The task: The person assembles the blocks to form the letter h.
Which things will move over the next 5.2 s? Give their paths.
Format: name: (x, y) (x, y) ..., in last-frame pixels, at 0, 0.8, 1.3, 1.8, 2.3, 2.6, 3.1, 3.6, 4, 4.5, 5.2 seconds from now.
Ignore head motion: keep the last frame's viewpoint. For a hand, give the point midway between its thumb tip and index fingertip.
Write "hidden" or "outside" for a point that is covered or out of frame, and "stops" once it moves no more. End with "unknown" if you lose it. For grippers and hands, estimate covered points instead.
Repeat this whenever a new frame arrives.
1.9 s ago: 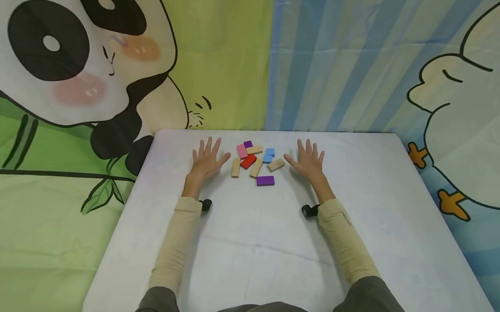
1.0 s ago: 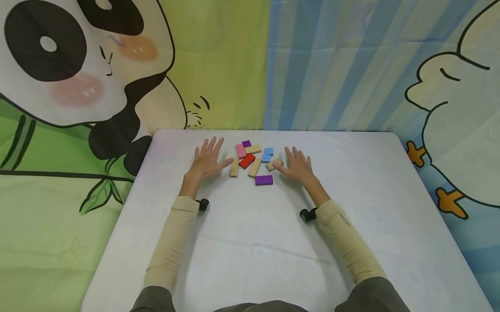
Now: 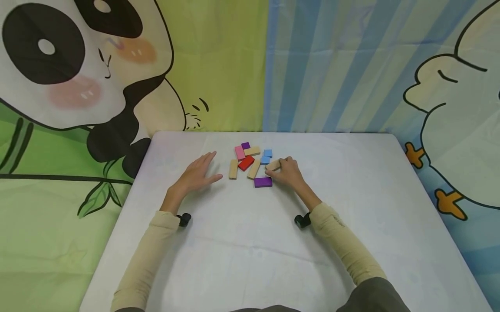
plain wooden block: (273, 166) (273, 166) (273, 166) (255, 172) (233, 183) (219, 189) (209, 200) (205, 204) (205, 204) (206, 201) (204, 207)
left hand: (216, 164) (205, 171) (201, 179) unknown
right hand: (271, 167) (271, 170) (271, 170) (252, 174) (230, 185) (216, 192) (206, 202) (202, 207) (201, 207) (203, 203) (252, 179)

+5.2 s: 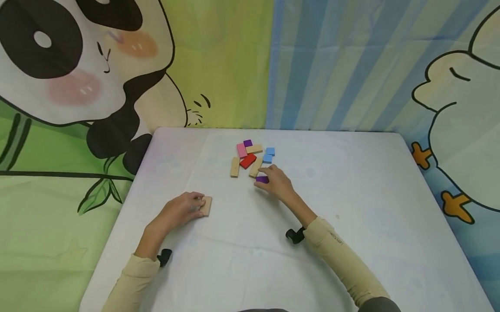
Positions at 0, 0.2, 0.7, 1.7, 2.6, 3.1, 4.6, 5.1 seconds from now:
long purple block: (263, 179) (263, 180) (259, 185) (262, 186) (224, 184) (210, 187) stops
right hand: (254, 178) (257, 182) (253, 185) (259, 188) (222, 184) (206, 188) stops

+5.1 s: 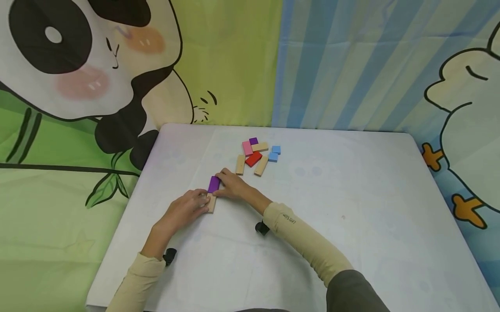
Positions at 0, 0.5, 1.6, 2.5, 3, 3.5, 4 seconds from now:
left hand: (207, 205) (207, 198) (209, 194) stops
right hand: (211, 186) (212, 186) (259, 148) (256, 149) (257, 165) stops

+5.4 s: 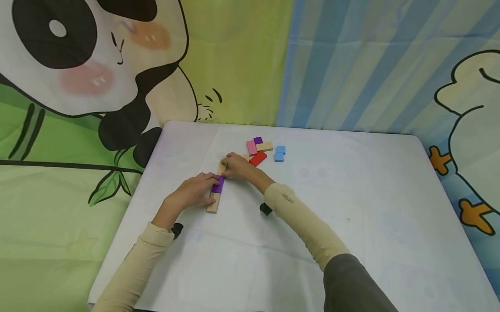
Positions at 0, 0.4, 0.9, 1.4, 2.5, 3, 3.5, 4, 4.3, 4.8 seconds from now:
left hand: (214, 193) (215, 191) (215, 191) (216, 189) (217, 183) stops
right hand: (219, 169) (220, 169) (220, 169) (220, 169) (221, 169) (240, 155) (258, 155) (244, 165) (241, 166) (240, 164)

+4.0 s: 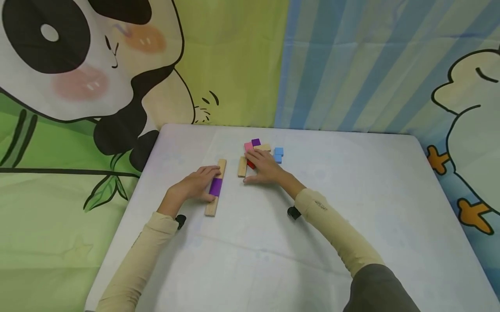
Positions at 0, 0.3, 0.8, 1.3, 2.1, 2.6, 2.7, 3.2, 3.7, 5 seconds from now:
plain wooden block: (242, 167) (242, 167) (241, 166) (240, 165) (223, 152) stops
right hand: (242, 167) (239, 168) (238, 166) (239, 166) (221, 151) (222, 154) (223, 154) (224, 154) (223, 154) (235, 146)

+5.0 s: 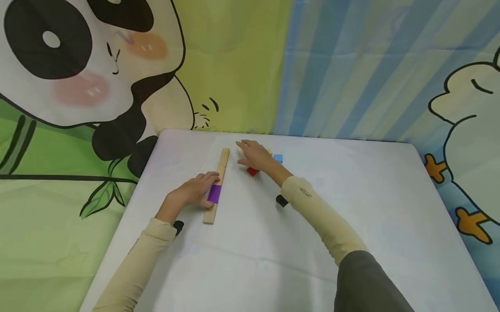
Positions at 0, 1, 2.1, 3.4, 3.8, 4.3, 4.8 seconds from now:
red block: (252, 171) (252, 171) (255, 169) (254, 216) stops
right hand: (235, 152) (251, 171) (253, 170) (251, 217) (251, 218) (252, 219) (259, 184)

